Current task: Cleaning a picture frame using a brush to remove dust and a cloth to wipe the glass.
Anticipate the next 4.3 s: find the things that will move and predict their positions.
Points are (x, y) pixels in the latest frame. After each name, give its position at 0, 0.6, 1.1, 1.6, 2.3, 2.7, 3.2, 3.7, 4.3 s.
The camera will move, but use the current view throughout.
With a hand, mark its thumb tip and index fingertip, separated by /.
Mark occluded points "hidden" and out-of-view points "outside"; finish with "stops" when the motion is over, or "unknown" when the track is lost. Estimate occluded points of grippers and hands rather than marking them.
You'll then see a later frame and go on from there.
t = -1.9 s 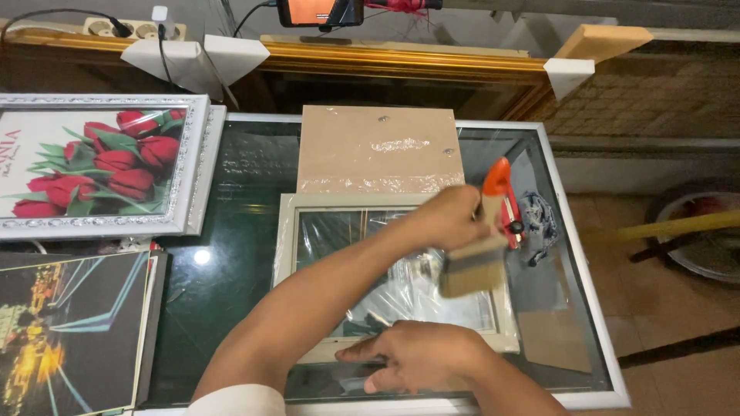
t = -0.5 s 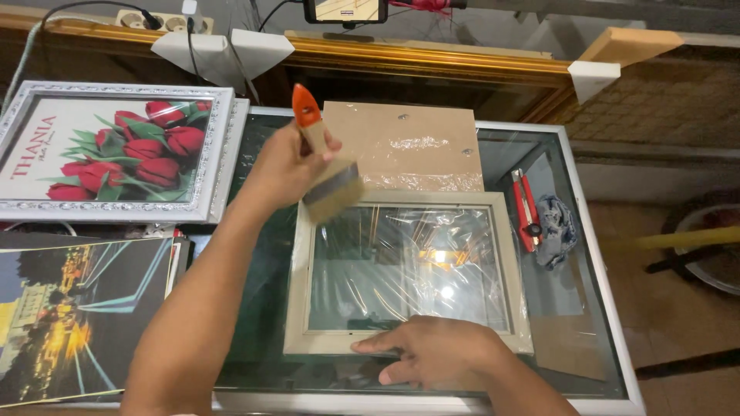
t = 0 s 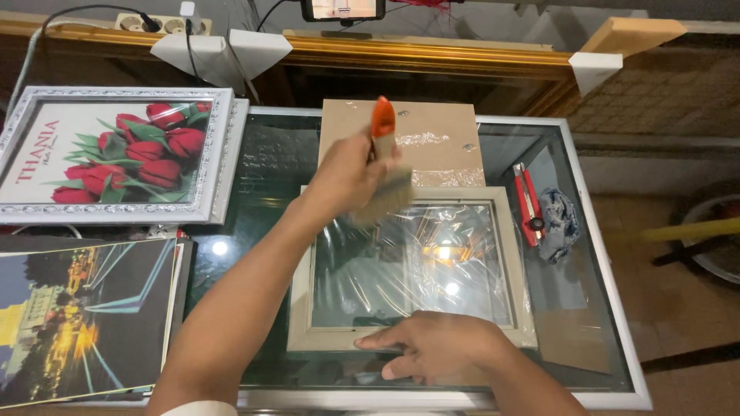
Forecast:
paintbrush with orange-tipped handle: (384, 168) (506, 274) (478, 158) (471, 144) (412, 181) (374, 211) (402, 288) (527, 192) (515, 205)
left hand: (390, 170)/(387, 153) (496, 291)/(502, 282) (478, 171)/(485, 154) (475, 155)/(475, 131) (419, 171)/(409, 163) (376, 209)/(375, 201) (405, 288)/(400, 254) (301, 196)/(299, 186) (305, 195)/(300, 187)
right hand: (391, 374)/(365, 350) (389, 379)/(365, 349) (395, 375)/(366, 346) (402, 369)/(371, 344) (512, 193)/(512, 177) (479, 208)/(499, 181) (413, 315)/(399, 257) (506, 202)/(524, 198) (493, 209)/(505, 190)

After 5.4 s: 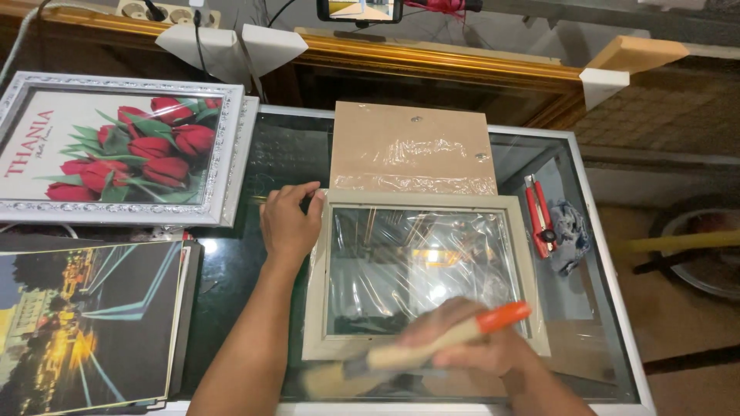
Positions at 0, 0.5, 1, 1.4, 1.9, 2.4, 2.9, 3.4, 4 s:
paintbrush with orange-tipped handle: (414, 350) (383, 241) (483, 211) (411, 364) (402, 364) (468, 258) (524, 221) (406, 320) (578, 223)
left hand: (319, 195)/(317, 187) (320, 196)/(322, 188) (325, 198)/(316, 188) stops
right hand: (435, 353)/(413, 330) (375, 289)/(374, 249) (484, 247)/(486, 220) (456, 368)/(429, 345) (430, 376)/(420, 366) (471, 285)/(470, 272) (512, 244)/(519, 229) (443, 318)/(430, 303) (604, 233)/(607, 234)

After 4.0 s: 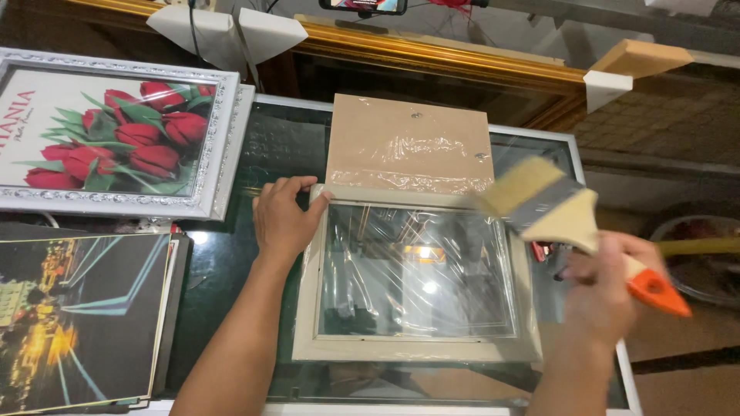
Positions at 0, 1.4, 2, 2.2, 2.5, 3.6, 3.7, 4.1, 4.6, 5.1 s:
paintbrush with orange-tipped handle: (576, 229) (564, 217) (583, 245) (611, 226) (387, 304) (447, 321) (472, 300) (562, 225) (643, 331) (606, 314)
right hand: (602, 241)/(605, 241) (562, 240)/(571, 229) (602, 252)/(608, 242) (619, 239)/(625, 236) (415, 310)/(408, 295) (477, 291)/(470, 290) (499, 279)/(495, 280) (563, 255)/(567, 241) (659, 299)/(647, 315) (584, 243)/(594, 235)

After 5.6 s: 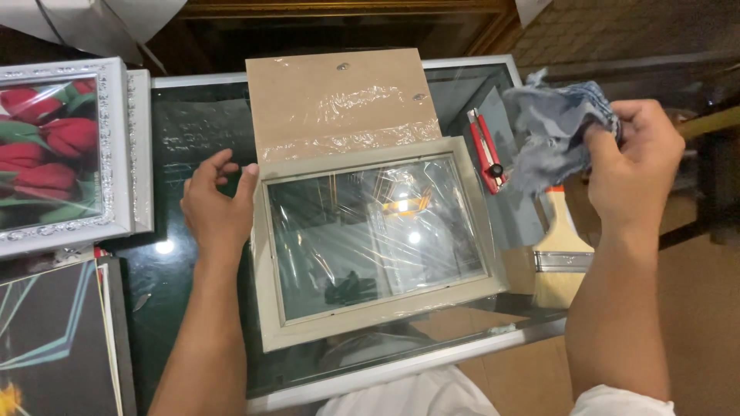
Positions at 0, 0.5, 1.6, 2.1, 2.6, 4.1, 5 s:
blue denim cloth: (557, 129) (350, 235) (378, 249) (373, 235) (386, 253) (260, 219) (407, 176)
left hand: (257, 170)/(234, 155) (333, 230)/(332, 201) (389, 254)/(379, 224) (387, 247)/(377, 232) (358, 257)/(374, 226) (259, 179)/(256, 167) (260, 179)/(261, 169)
right hand: (585, 131)/(592, 112) (391, 240)/(397, 240) (401, 215)/(393, 186) (395, 231)/(389, 225) (392, 243)/(383, 230) (302, 226)/(289, 205) (455, 184)/(455, 160)

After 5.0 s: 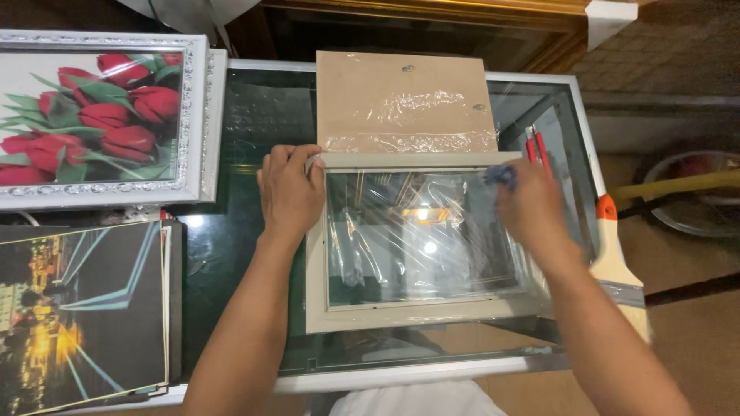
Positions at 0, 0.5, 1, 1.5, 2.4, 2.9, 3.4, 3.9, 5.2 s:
blue denim cloth: (501, 178) (423, 208) (332, 243) (453, 243) (363, 222) (356, 300) (327, 206) (486, 220) (341, 237)
right hand: (503, 193)/(506, 170) (434, 229)/(427, 201) (347, 264)/(340, 241) (453, 266)/(455, 243) (379, 239)/(366, 218) (385, 312)/(357, 297) (347, 218)/(339, 203) (509, 238)/(493, 224) (348, 266)/(349, 242)

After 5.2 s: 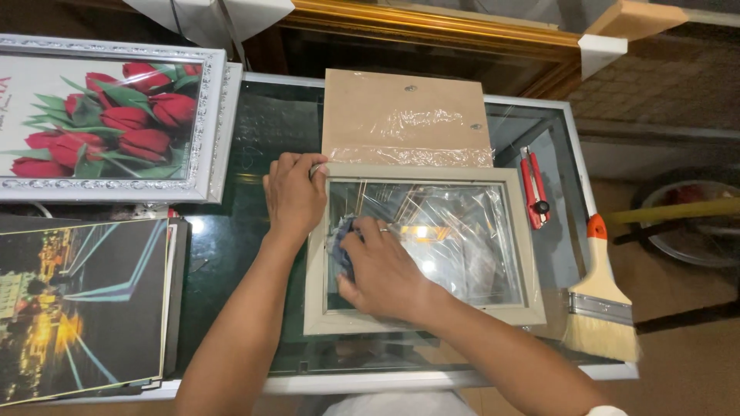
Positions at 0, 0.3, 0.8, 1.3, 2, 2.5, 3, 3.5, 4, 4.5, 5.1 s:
blue denim cloth: (343, 243) (486, 224) (388, 211) (354, 197) (349, 286) (375, 192) (503, 197) (436, 272) (492, 250) (349, 240) (347, 210)
right hand: (349, 270)/(351, 247) (488, 251)/(483, 224) (405, 237)/(394, 216) (366, 216)/(354, 200) (374, 292)/(348, 289) (389, 209)/(380, 193) (506, 216)/(510, 200) (455, 293)/(431, 270) (504, 272)/(493, 258) (372, 256)/(369, 247) (353, 230)/(352, 215)

